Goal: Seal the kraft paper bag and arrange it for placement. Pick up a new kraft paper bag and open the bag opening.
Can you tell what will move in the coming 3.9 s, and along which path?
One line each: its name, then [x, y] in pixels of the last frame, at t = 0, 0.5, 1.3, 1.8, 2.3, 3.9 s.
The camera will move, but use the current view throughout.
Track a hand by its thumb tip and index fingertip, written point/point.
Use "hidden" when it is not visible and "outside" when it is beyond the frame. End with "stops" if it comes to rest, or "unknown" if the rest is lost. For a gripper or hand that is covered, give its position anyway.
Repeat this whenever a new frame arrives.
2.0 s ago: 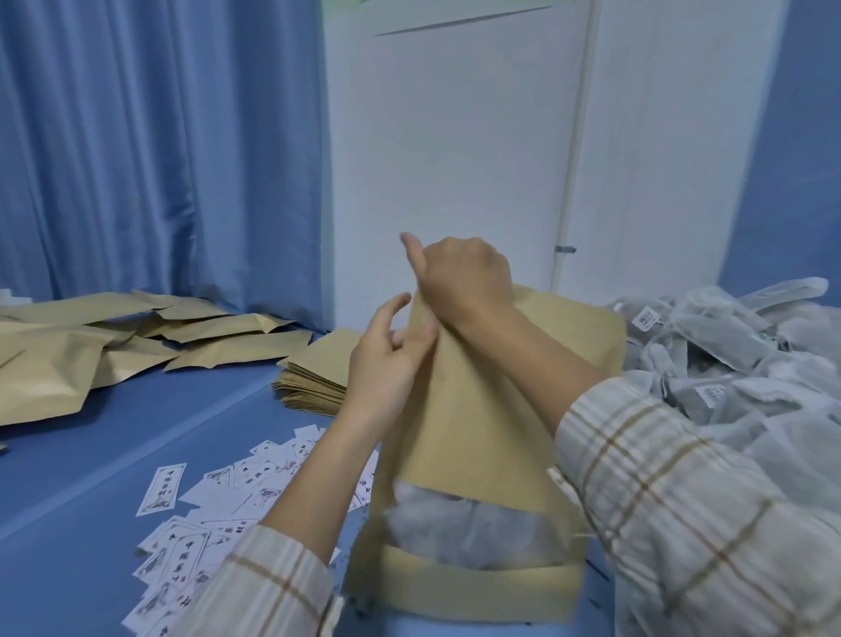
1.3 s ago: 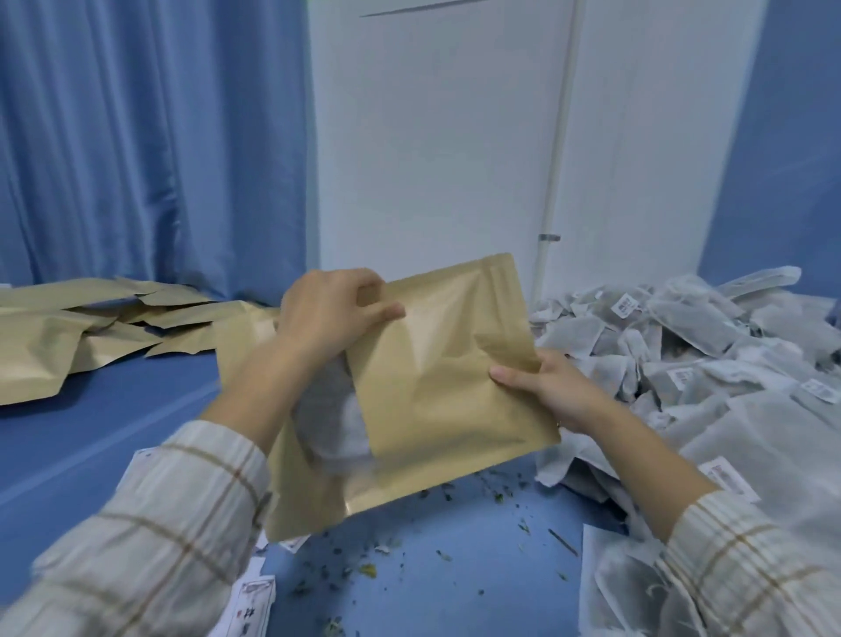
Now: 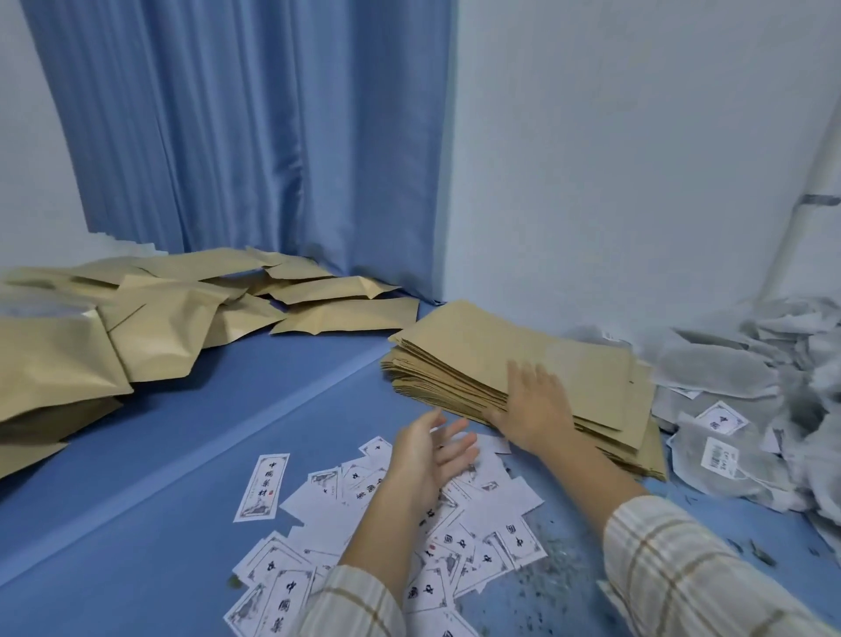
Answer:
kraft paper bag with window: [513, 357] [503, 388] [553, 520] [504, 621] outside [582, 585]
left hand: [445, 412]/[453, 422] [482, 404]/[489, 404] [439, 508]/[494, 403] [662, 569]/[612, 521] [604, 547]/[624, 596] outside/[705, 632]
right hand: [486, 399]/[512, 355] [533, 462]/[511, 436] [664, 436]/[627, 431] [637, 586]/[633, 583] [624, 609]/[611, 594] [660, 606]/outside

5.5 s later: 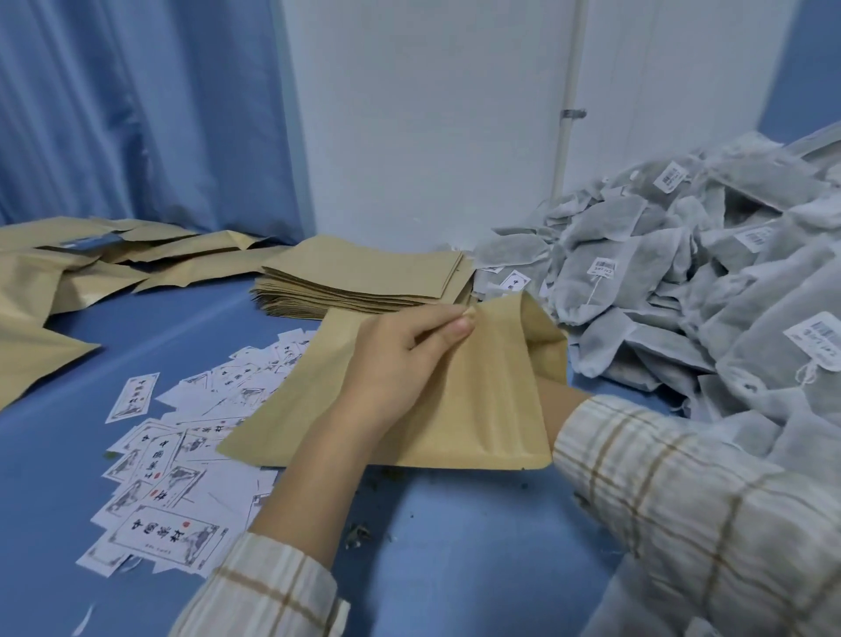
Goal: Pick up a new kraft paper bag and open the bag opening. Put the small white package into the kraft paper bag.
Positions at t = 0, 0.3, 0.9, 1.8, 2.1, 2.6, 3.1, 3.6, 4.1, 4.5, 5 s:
kraft paper bag with window: [401, 391] [369, 407] [392, 396] [424, 385] [412, 393] [396, 388] [400, 387] [444, 396] [445, 389] [447, 365] [441, 371]
small white sachet: [650, 344] [650, 344] [590, 366] hidden hidden hidden hidden hidden hidden hidden hidden
small white sachet: hidden hidden hidden [670, 336] [636, 338] [594, 320] hidden hidden hidden hidden hidden
white sachet with barcode tag: [791, 355] [791, 355] [791, 355] [791, 355] [791, 355] [791, 355] [791, 355] [780, 353] [682, 344] hidden hidden
left hand: [468, 318]/[478, 308] [467, 332]/[474, 326] [493, 332]/[503, 320] [516, 308]/[528, 298] [515, 316]/[524, 301] [496, 305]/[500, 291] [497, 307]/[505, 296] [558, 322]/[570, 308] [555, 313]/[570, 296] [540, 299]/[556, 283] [557, 310]/[565, 295]

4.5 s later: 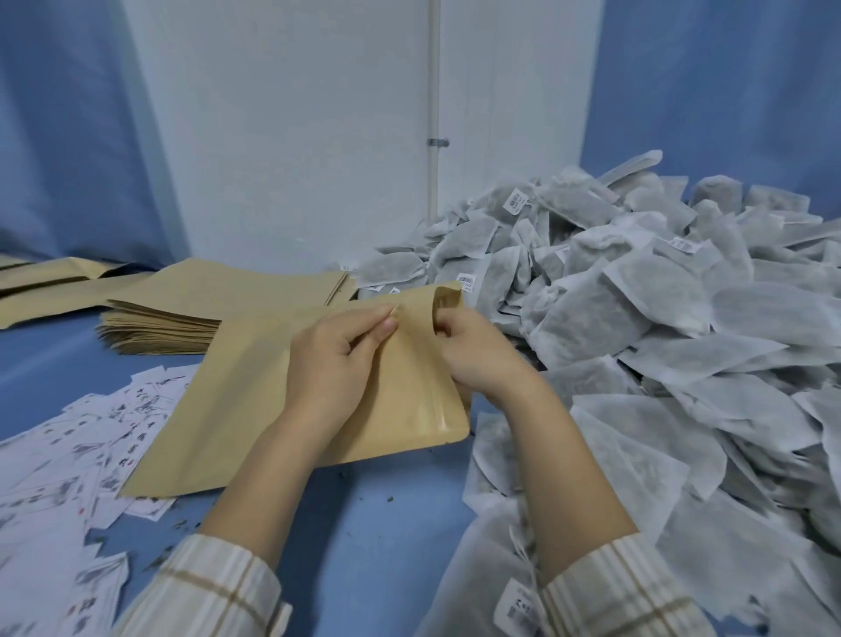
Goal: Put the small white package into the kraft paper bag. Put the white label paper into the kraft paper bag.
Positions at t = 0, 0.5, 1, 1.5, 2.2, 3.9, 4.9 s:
kraft paper bag with window: [302, 391] [286, 399] [319, 426] [357, 407] [290, 413] [317, 336] outside
small white sachet: [589, 381] [589, 381] [570, 356] [526, 334] hidden hidden hidden
left hand: [389, 318]/[402, 303] [391, 330]/[401, 315] [415, 336]/[423, 330] [430, 303]/[433, 282] [400, 354]/[413, 346] [361, 384]/[410, 305] outside
right hand: [411, 333]/[399, 345] [505, 441]/[516, 437] [619, 332]/[616, 324] [533, 343]/[546, 337] [486, 387]/[452, 389] [426, 320]/[411, 312] [94, 327]/[96, 331]

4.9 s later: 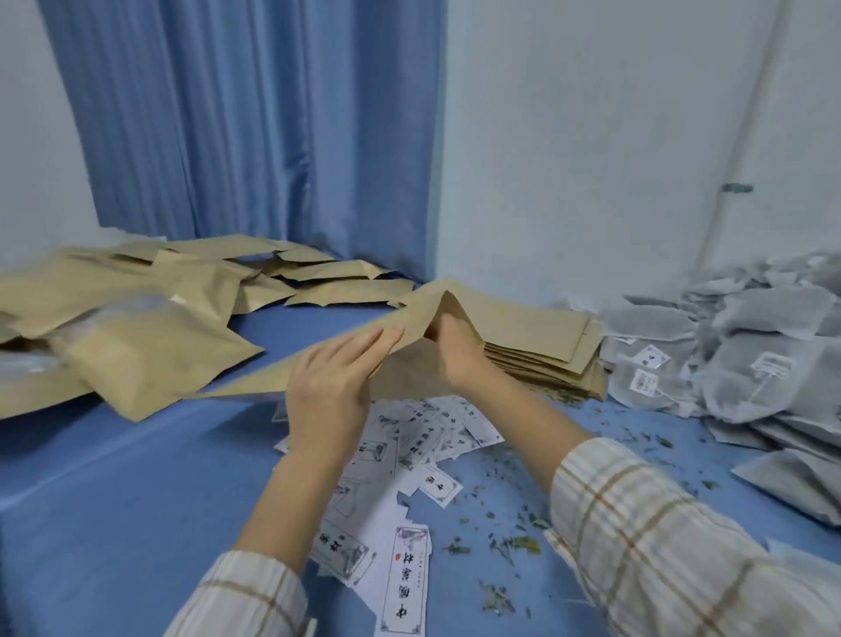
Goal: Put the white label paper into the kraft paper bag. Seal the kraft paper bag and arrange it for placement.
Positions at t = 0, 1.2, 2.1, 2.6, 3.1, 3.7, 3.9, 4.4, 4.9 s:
kraft paper bag with window: [348, 357] [306, 391] [399, 367] [447, 260] [600, 327] [661, 359] [642, 348] [660, 340] [643, 358]
left hand: [347, 366]/[386, 328] [347, 412]/[373, 365] [393, 385]/[416, 340] [393, 202]/[400, 194] [441, 146]/[441, 200] [576, 191]/[565, 223] [572, 171]/[586, 181] [553, 168]/[538, 224] [543, 189]/[542, 217]
right hand: [427, 334]/[420, 335] [517, 355]/[510, 367] [501, 336]/[473, 337] [551, 225]/[559, 203] [684, 123]/[752, 85] [606, 119]/[587, 157] [576, 150]/[584, 186] [611, 118]/[656, 181] [580, 140]/[646, 190]

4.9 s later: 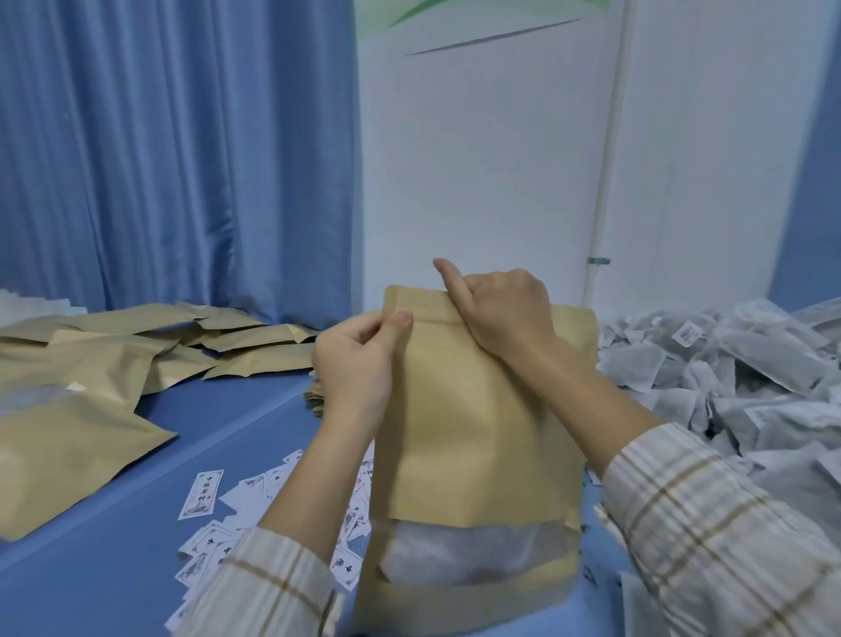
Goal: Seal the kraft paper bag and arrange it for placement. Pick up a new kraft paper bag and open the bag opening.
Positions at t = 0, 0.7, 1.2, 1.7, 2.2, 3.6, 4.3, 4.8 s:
kraft paper bag with window: [476, 453] [452, 451] [465, 382] [494, 395] [328, 340] [114, 417] stops
kraft paper bag with window: [403, 396] [403, 396] [403, 396] [403, 396] [403, 396] [361, 399] [386, 487] [382, 506]
left hand: [406, 308]/[408, 329] [375, 317]/[377, 320] [435, 276]/[416, 264] [418, 413]/[407, 442] [258, 381]/[310, 366] [368, 426]/[373, 409] [423, 581]/[419, 471] [464, 490]/[456, 491]
right hand: [435, 266]/[484, 307] [500, 277]/[549, 323] [523, 286]/[536, 302] [556, 386]/[541, 385] [359, 361]/[363, 351] [422, 460]/[412, 453] [461, 496]/[452, 494] [469, 506]/[463, 503]

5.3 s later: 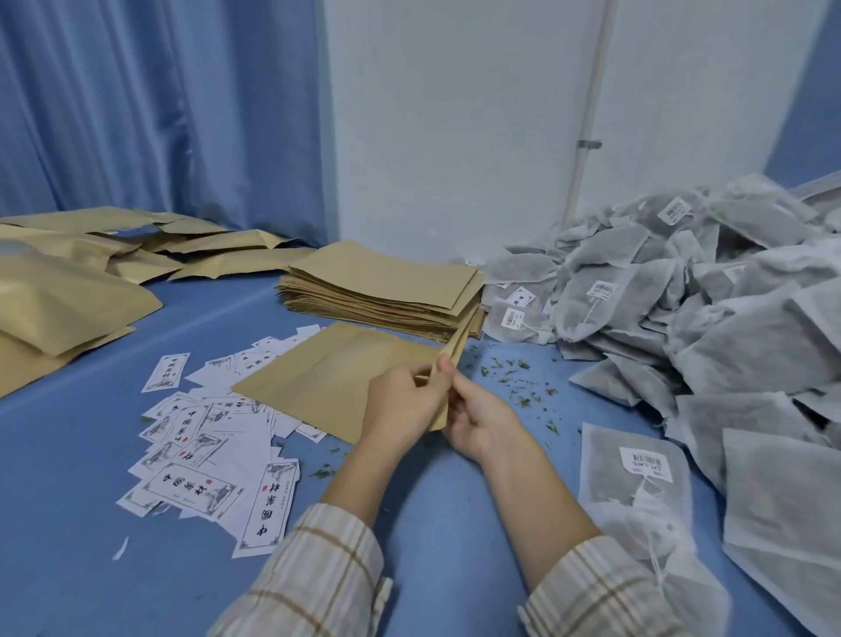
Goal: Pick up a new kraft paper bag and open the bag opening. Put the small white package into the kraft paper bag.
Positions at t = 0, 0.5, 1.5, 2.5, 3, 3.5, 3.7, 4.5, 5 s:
kraft paper bag with window: [344, 378] [351, 379] [347, 374] [395, 355] [365, 349] [354, 392] [385, 400] [395, 410] [404, 409]
left hand: [450, 352]/[449, 378] [426, 364]/[435, 384] [389, 349]/[400, 372] [448, 380]/[446, 381] [470, 343]/[481, 326] [457, 341]/[462, 327] [490, 363]/[496, 346] [511, 365]/[514, 350] [515, 367]/[522, 348]
right hand: [433, 357]/[425, 369] [433, 363]/[429, 369] [447, 368]/[453, 391] [454, 375]/[458, 363] [461, 382]/[462, 382] [500, 385]/[488, 389] [591, 421]/[571, 399] [530, 367]/[518, 376] [618, 499]/[594, 476]

